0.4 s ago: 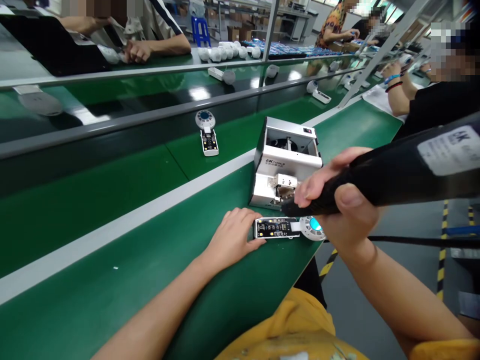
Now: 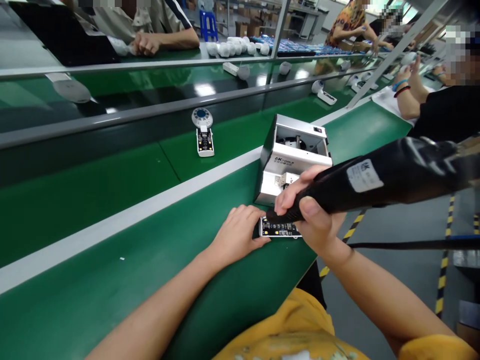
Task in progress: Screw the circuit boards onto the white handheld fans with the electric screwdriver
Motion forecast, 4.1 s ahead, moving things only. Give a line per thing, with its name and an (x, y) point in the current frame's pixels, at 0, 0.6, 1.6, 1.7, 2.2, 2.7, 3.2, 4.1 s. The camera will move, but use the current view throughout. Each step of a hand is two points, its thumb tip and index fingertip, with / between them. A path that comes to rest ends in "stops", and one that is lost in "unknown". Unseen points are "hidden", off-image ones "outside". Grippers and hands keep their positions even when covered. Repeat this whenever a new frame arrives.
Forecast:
black electric screwdriver: (356, 183) (404, 173) (360, 227) (361, 242) (380, 227) (394, 218) (353, 218) (467, 191)
white handheld fan: (289, 228) (295, 227) (271, 230) (270, 231) (181, 229) (172, 138) (131, 144) (131, 144)
white handheld fan: (203, 132) (203, 132) (203, 132) (203, 132) (203, 132) (203, 132) outside (285, 224)
left hand: (266, 239)/(265, 219) (266, 239)/(266, 220) (267, 238)/(267, 223) (267, 237)/(267, 223) (175, 211)/(178, 219) (174, 153)/(176, 156) (87, 185)/(56, 185) (259, 234)/(262, 215)
right hand: (301, 198)/(305, 182) (338, 181)/(350, 163) (296, 242)/(303, 216) (286, 255)/(299, 223) (408, 215)/(393, 196) (375, 211)/(368, 201) (322, 218)/(328, 206) (393, 188)/(408, 176)

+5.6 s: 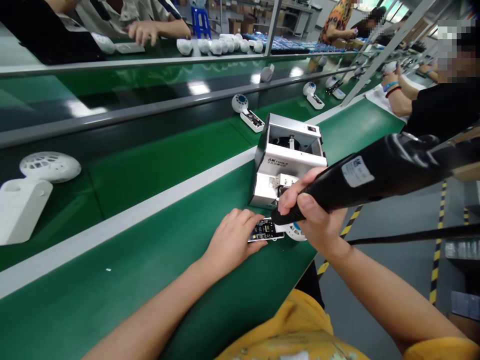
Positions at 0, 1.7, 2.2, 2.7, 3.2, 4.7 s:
black electric screwdriver: (353, 178) hidden (405, 186) (331, 179) (405, 185) (383, 247)
white handheld fan: (276, 230) (274, 232) (284, 230) (276, 233) (288, 230) (247, 239)
left hand: (264, 243)/(264, 221) (257, 247)/(257, 217) (260, 243)/(260, 222) (263, 244)/(259, 222) (262, 243)/(261, 222) (226, 233)/(227, 224)

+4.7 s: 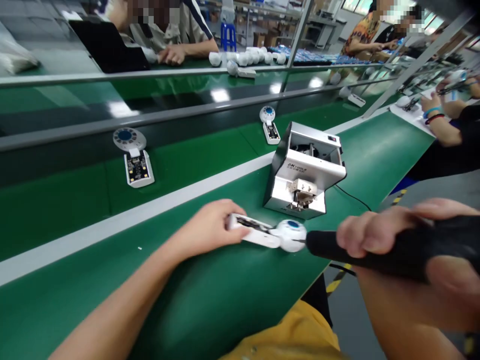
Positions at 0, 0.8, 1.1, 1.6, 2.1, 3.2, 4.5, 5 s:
black electric screwdriver: (401, 250) (409, 232) (392, 234) (357, 228) (397, 221) (437, 195) (448, 178) (413, 226)
white handheld fan: (266, 232) (186, 133) (186, 133) (186, 133) (186, 133) (186, 133) hidden hidden
white handheld fan: (269, 125) (269, 125) (269, 125) (249, 118) (287, 234) (298, 232) (298, 231) (290, 230)
left hand: (241, 229)/(242, 221) (178, 157)/(170, 157) (204, 145)/(196, 135) (235, 141)/(230, 148) (247, 238)/(249, 220) (275, 243)/(277, 222) stops
right hand: (418, 253)/(414, 217) (382, 222)/(382, 213) (357, 224)/(362, 217) (327, 223)/(340, 210) (361, 215)/(375, 206) (353, 199)/(364, 182) (365, 180)/(381, 169) (340, 226)/(342, 211)

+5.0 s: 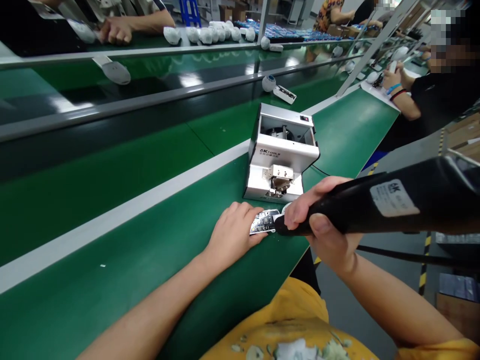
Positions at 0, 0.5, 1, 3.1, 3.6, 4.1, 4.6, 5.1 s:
black electric screwdriver: (379, 202) (386, 196) (396, 159) hidden (381, 200) (375, 199) (338, 203) (328, 210)
white handheld fan: (270, 220) (273, 221) (281, 219) (259, 225) (173, 208) (108, 128) hidden hidden
white handheld fan: (278, 90) (278, 90) (278, 90) (278, 90) (278, 90) (278, 90) (169, 96) (151, 70)
left hand: (262, 233)/(261, 212) (253, 238)/(256, 207) (256, 232)/(257, 212) (258, 231)/(257, 223) (167, 198)/(168, 209) (130, 159)/(128, 162) (208, 124)/(183, 123) (154, 132)/(172, 138)
right hand: (311, 212)/(314, 195) (332, 205)/(333, 181) (326, 171)/(334, 151) unknown

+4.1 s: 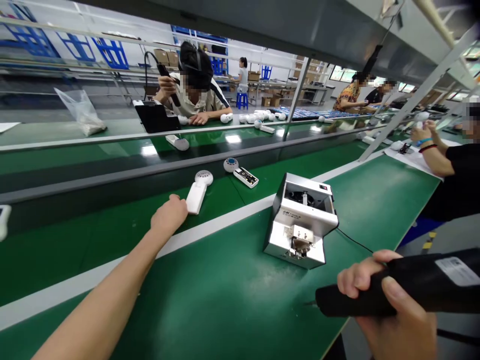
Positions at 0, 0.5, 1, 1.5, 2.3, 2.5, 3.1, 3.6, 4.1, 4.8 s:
black electric screwdriver: (405, 286) (367, 281) (356, 286) (364, 287) (456, 249) (420, 238) (417, 262) (409, 246) (376, 254) (403, 245)
white handheld fan: (198, 192) (158, 218) (158, 218) (158, 218) (158, 218) (158, 218) (158, 218) hidden hidden hidden
white handheld fan: (241, 173) (230, 174) (212, 183) (268, 280) (297, 284) stops
left hand: (187, 200)/(184, 201) (245, 178)/(227, 176) (208, 182)/(218, 187) (253, 289)/(270, 271) (273, 294)/(280, 270) (274, 295)/(278, 270) stops
right hand: (384, 272)/(381, 260) (334, 269)/(339, 262) (327, 278)/(339, 259) (339, 275)/(351, 261) (364, 238)/(379, 224) (349, 231)/(366, 220) (351, 254)/(363, 234) (342, 244)/(353, 230) (322, 255)/(332, 243) (351, 236)/(367, 225)

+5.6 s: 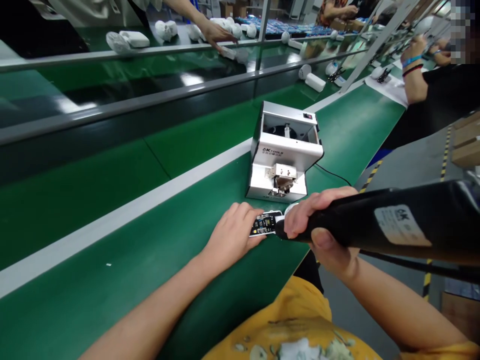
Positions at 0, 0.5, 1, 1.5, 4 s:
black electric screwdriver: (404, 183) (417, 147) (372, 176) (304, 156) hidden
white handheld fan: (273, 223) (281, 218) (281, 220) (282, 220) (271, 219)
left hand: (262, 235)/(262, 214) (252, 234)/(253, 216) (258, 233)/(256, 215) stops

